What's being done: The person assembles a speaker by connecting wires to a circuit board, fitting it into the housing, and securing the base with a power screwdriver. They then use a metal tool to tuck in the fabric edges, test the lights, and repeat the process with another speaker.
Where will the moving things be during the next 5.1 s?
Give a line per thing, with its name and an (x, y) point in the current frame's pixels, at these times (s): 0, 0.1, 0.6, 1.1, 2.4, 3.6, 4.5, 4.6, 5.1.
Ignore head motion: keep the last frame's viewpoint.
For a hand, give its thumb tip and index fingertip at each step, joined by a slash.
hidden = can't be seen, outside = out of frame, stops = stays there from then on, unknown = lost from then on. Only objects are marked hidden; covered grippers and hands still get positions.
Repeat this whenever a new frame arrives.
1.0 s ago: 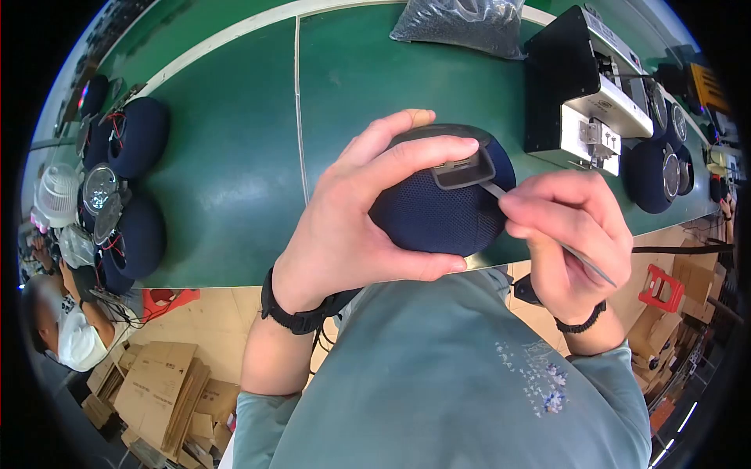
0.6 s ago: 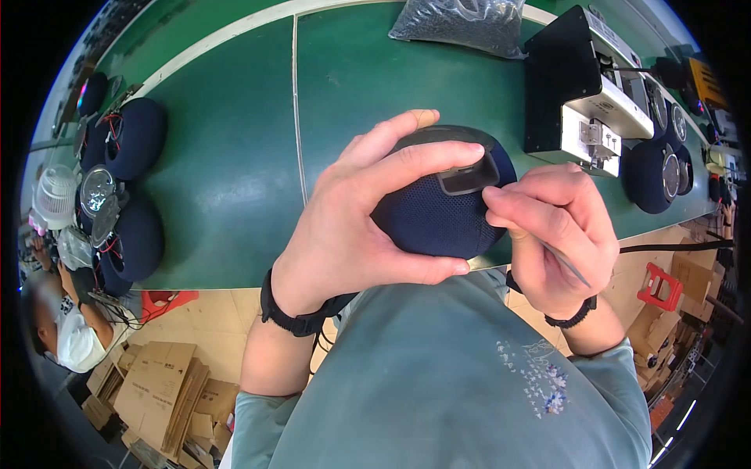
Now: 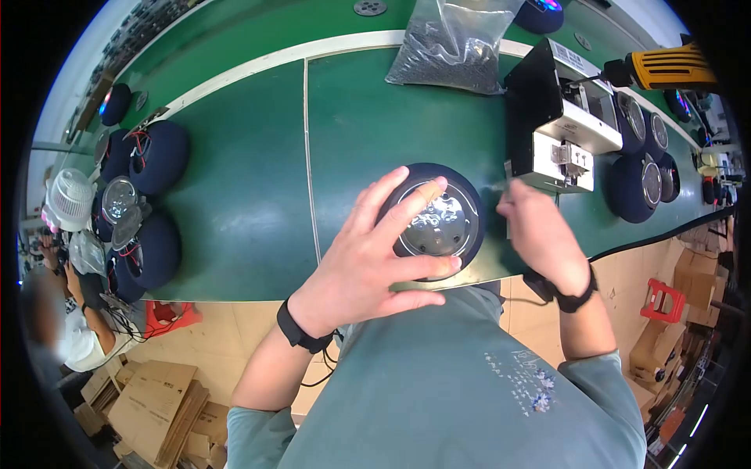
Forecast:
yellow and black power screwdriver: (657, 70) (657, 70) (657, 70) (681, 130) (680, 174) (596, 225) (670, 252) (687, 234) (649, 183)
left hand: (427, 296)/(452, 266) (434, 282)/(453, 255) (439, 267)/(430, 166) (446, 269)/(424, 166) (442, 270)/(423, 168) (437, 266)/(422, 170) (452, 264)/(434, 182) (450, 257)/(438, 208) (448, 258)/(439, 212)
right hand: (506, 203)/(508, 200) (498, 213)/(504, 197) (449, 270)/(447, 165) unknown

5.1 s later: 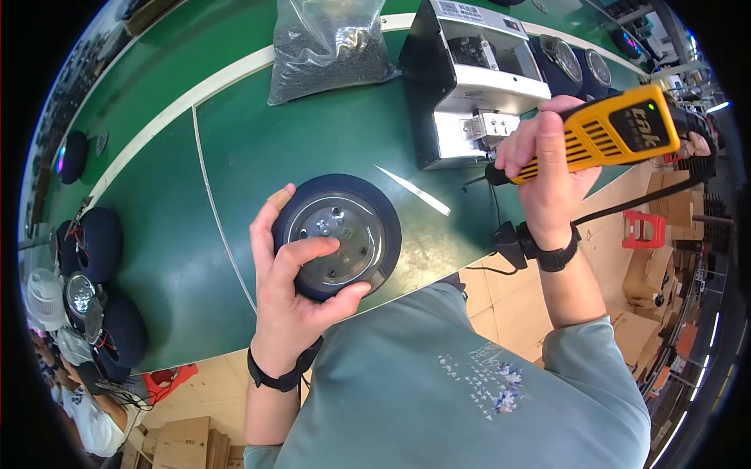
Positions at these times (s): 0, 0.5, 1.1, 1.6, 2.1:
navy fabric-covered round speaker: (337, 237) (333, 239) (307, 246) (329, 240) (331, 237)
yellow and black power screwdriver: (593, 136) (610, 224) (492, 336) (374, 308) (300, 337)
left hand: (364, 283)/(332, 243) (365, 289)/(335, 237) (333, 294)/(315, 287) (360, 308)/(332, 240) (353, 300)/(331, 251)
right hand: (540, 112)/(541, 104) (728, 224)/(699, 112) unknown

